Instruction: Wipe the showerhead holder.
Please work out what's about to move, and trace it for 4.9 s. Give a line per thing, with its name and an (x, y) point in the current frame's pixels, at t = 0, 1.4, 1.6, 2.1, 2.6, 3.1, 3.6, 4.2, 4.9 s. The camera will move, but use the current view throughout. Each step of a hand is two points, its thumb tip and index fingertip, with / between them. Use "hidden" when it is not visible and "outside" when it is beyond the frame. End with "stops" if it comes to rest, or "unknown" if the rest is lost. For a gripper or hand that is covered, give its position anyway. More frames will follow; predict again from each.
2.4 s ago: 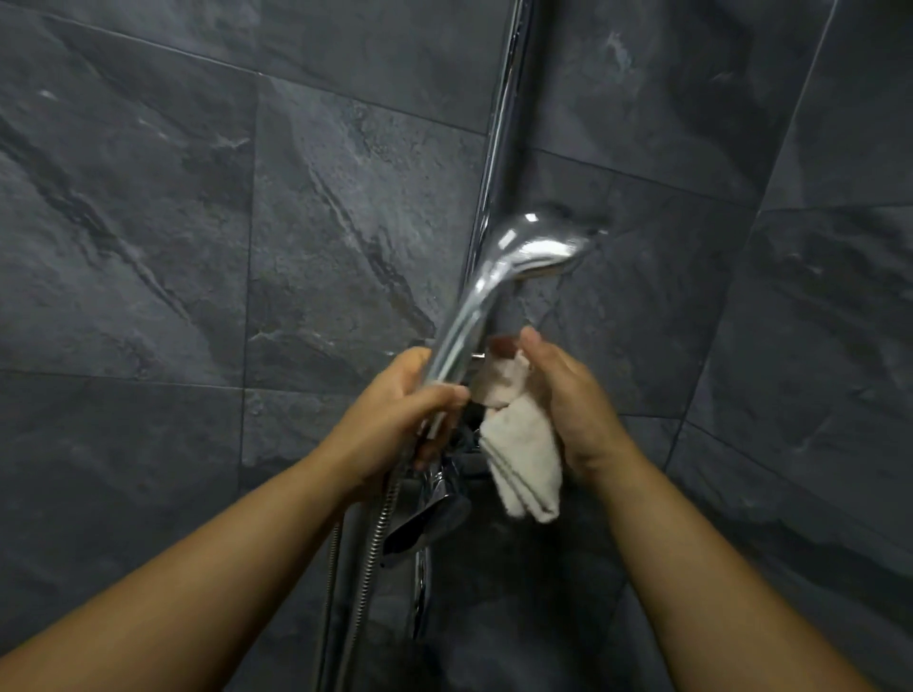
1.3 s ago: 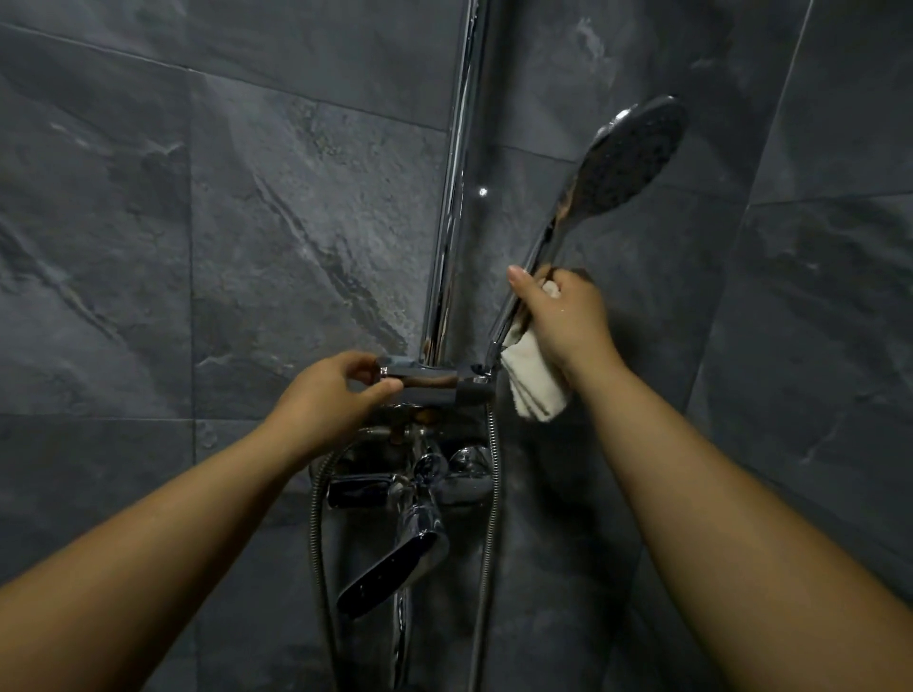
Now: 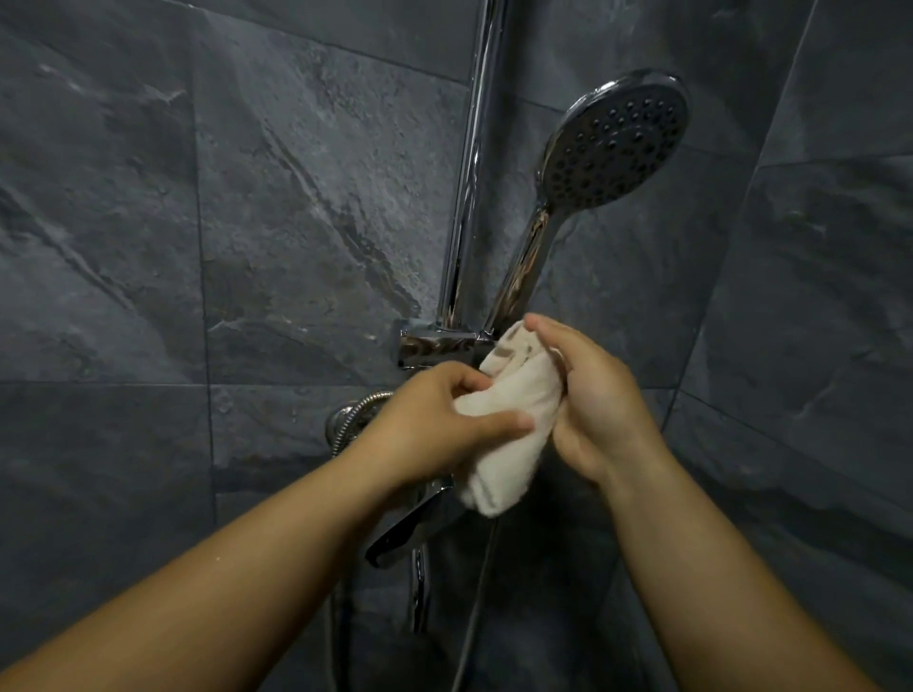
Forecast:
white cleaning cloth: (511, 407) (441, 258) (443, 263) (428, 252) (435, 207) (440, 192) (461, 107) outside outside
left hand: (537, 420)/(506, 396) (428, 238)/(412, 218) (424, 234)/(408, 216) (386, 220)/(403, 190) (402, 181)/(409, 162) (401, 154)/(415, 132) (384, 31)/outside outside outside
right hand: (522, 326)/(507, 326) (452, 307)/(450, 254) (409, 301)/(472, 251) (410, 262)/(478, 205) (437, 218)/(509, 154) (438, 160)/(507, 137) (441, 103)/(519, 64) outside outside

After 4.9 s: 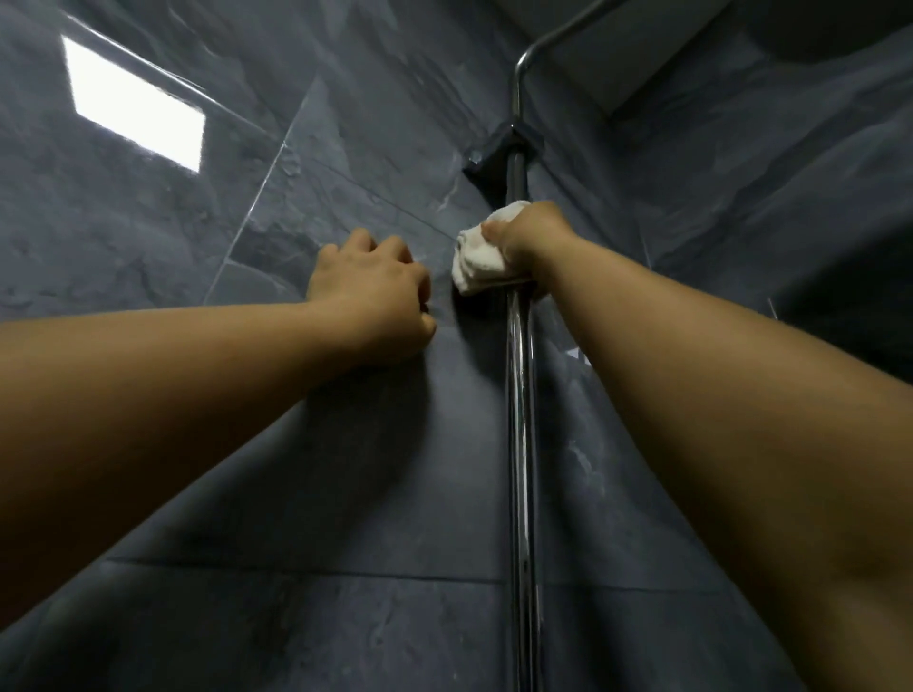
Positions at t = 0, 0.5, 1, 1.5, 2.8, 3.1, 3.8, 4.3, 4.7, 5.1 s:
white cleaning cloth: (482, 254) (482, 254) (482, 255) (481, 483) (485, 475) (490, 379) (491, 186) (494, 279) (486, 538) outside
left hand: (440, 307)/(432, 280) (440, 323)/(443, 284) (464, 365)/(452, 321) (423, 582)/(401, 514) (427, 384)/(423, 356) (445, 332)/(435, 293) (426, 344)/(442, 301) (437, 381)/(437, 319) outside/(378, 669) outside

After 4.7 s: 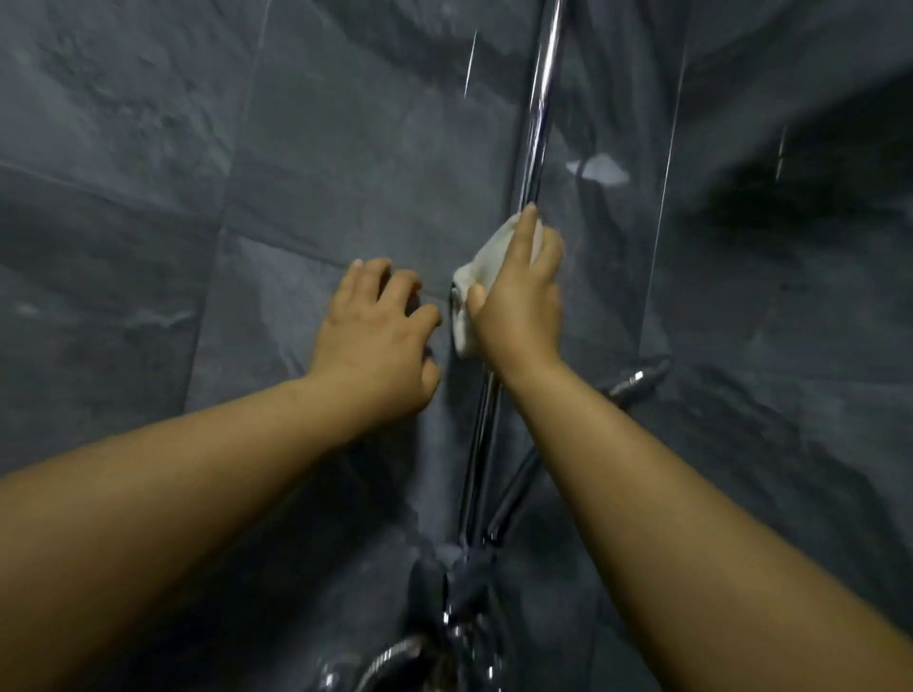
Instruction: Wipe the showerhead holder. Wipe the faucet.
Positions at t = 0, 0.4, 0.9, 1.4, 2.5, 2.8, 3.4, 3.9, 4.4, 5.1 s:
white cleaning cloth: (484, 278) (461, 472) (501, 532) (671, 508) (632, 467) (578, 463) (516, 591) outside outside outside
left hand: (422, 367)/(407, 341) (421, 485)/(422, 427) (479, 461)/(477, 428) (620, 392)/(608, 390) (612, 387)/(626, 392) (610, 389)/(619, 391) (610, 400)/(605, 391) (397, 661)/(396, 649) (387, 687)/(386, 664) outside/(379, 667)
right hand: (468, 276)/(533, 200) (454, 476)/(510, 404) (499, 534)/(489, 472) (684, 490)/(680, 460) (630, 497)/(654, 423) (571, 495)/(570, 437) (522, 595)/(509, 535) outside/(454, 640) outside outside/(485, 634)

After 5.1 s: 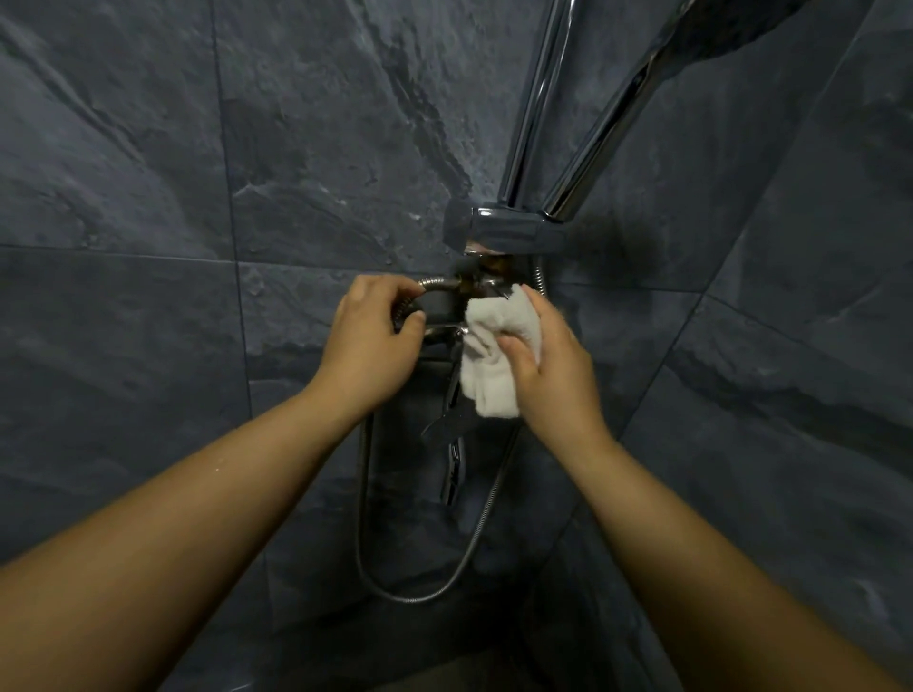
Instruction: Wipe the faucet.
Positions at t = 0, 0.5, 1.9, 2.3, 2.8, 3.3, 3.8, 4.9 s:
white cleaning cloth: (494, 350) (526, 365) (480, 363) (486, 367) (498, 377) (492, 377) (465, 365) (399, 330)
flexible metal shower hose: (362, 492) (362, 492) (362, 492) (362, 492) (362, 492) (362, 492) (362, 492) (275, 406)
left hand: (418, 308)/(419, 284) (451, 299)/(442, 287) (442, 347)/(424, 347) (456, 357)/(432, 359) (468, 371)/(451, 369) (453, 366)/(441, 365) (401, 323)/(371, 306) (350, 244)/(347, 254)
right hand: (503, 336)/(516, 286) (524, 345)/(530, 313) (510, 335)/(527, 329) (516, 348)/(536, 348) (528, 358)/(543, 358) (537, 364)/(543, 351) (481, 361)/(506, 328) (373, 353)/(395, 306)

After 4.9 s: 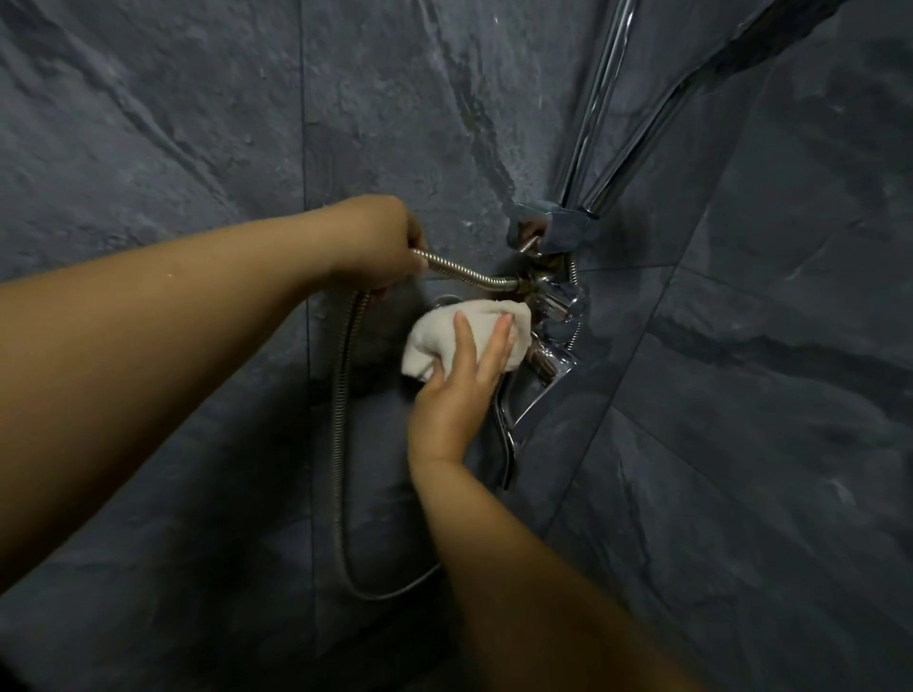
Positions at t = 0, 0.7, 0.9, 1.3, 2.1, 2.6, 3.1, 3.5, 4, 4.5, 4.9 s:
white cleaning cloth: (459, 334) (444, 339) (430, 329) (444, 330) (410, 418) (434, 372) (440, 380) (448, 375) (402, 376) (394, 351) (394, 357)
flexible metal shower hose: (340, 428) (355, 407) (355, 403) (367, 405) (352, 425) (347, 424) (354, 423) (347, 419) (334, 427) (336, 396) (336, 425)
left hand: (428, 258)/(425, 268) (457, 214)/(460, 207) (455, 214)/(458, 206) (442, 223)/(444, 217) (424, 250)/(427, 248) (425, 255)/(429, 253) (426, 258)/(426, 258) (420, 260)/(424, 258) (415, 269)/(421, 268) (418, 268)/(422, 264) (420, 264)/(427, 257)
right hand: (436, 360)/(454, 312) (445, 364)/(435, 320) (440, 332)/(437, 306) (449, 354)/(445, 346) (435, 438)/(419, 391) (435, 410)/(433, 355) (433, 389)/(468, 352) (431, 389)/(466, 349) (399, 384)/(441, 366) (376, 362)/(419, 337) (380, 403)/(403, 336)

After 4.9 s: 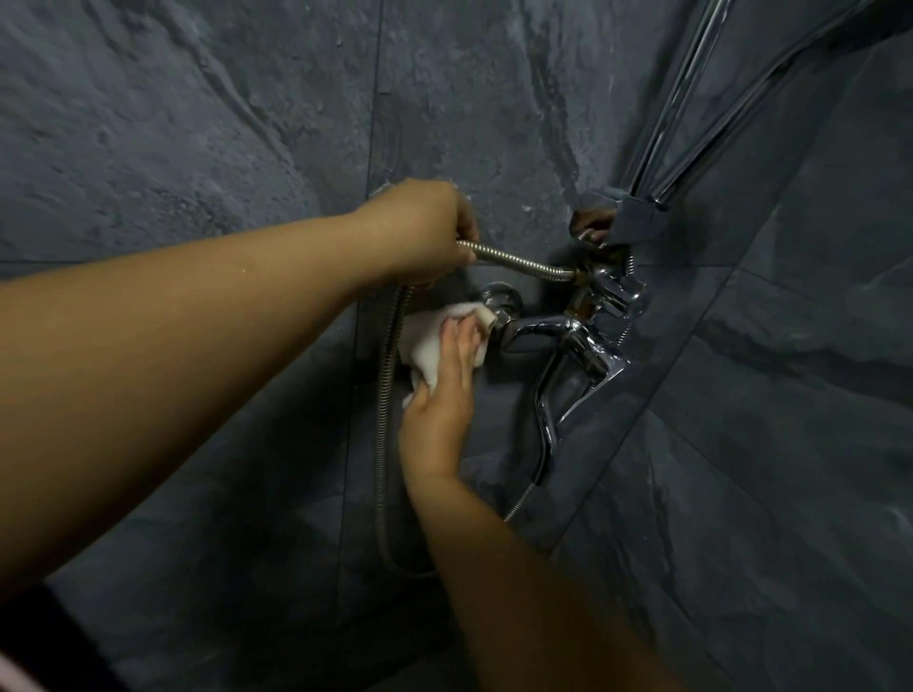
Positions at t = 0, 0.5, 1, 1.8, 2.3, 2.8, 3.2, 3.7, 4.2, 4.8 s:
white cleaning cloth: (439, 342) (465, 360) (555, 325) (623, 384) (627, 393) (587, 402) (616, 453) (585, 432) (581, 419) (574, 424)
flexible metal shower hose: (384, 407) (396, 406) (404, 432) (572, 520) stops
left hand: (477, 248)/(484, 241) (476, 245)/(479, 239) (467, 273)/(466, 264) (585, 403)/(586, 402) (569, 402)/(570, 393) (565, 415)/(571, 414) (558, 410)/(573, 412) (543, 414)/(572, 417) (571, 409)/(579, 424) (533, 397)/(554, 400)
right hand: (421, 388)/(451, 321) (469, 384)/(497, 322) (573, 353)/(592, 287) (620, 394)/(619, 335) (627, 370)/(625, 325) (613, 376)/(603, 377) (633, 426)/(635, 412) (557, 455)/(567, 417) (579, 408)/(558, 389) (585, 407)/(565, 386)

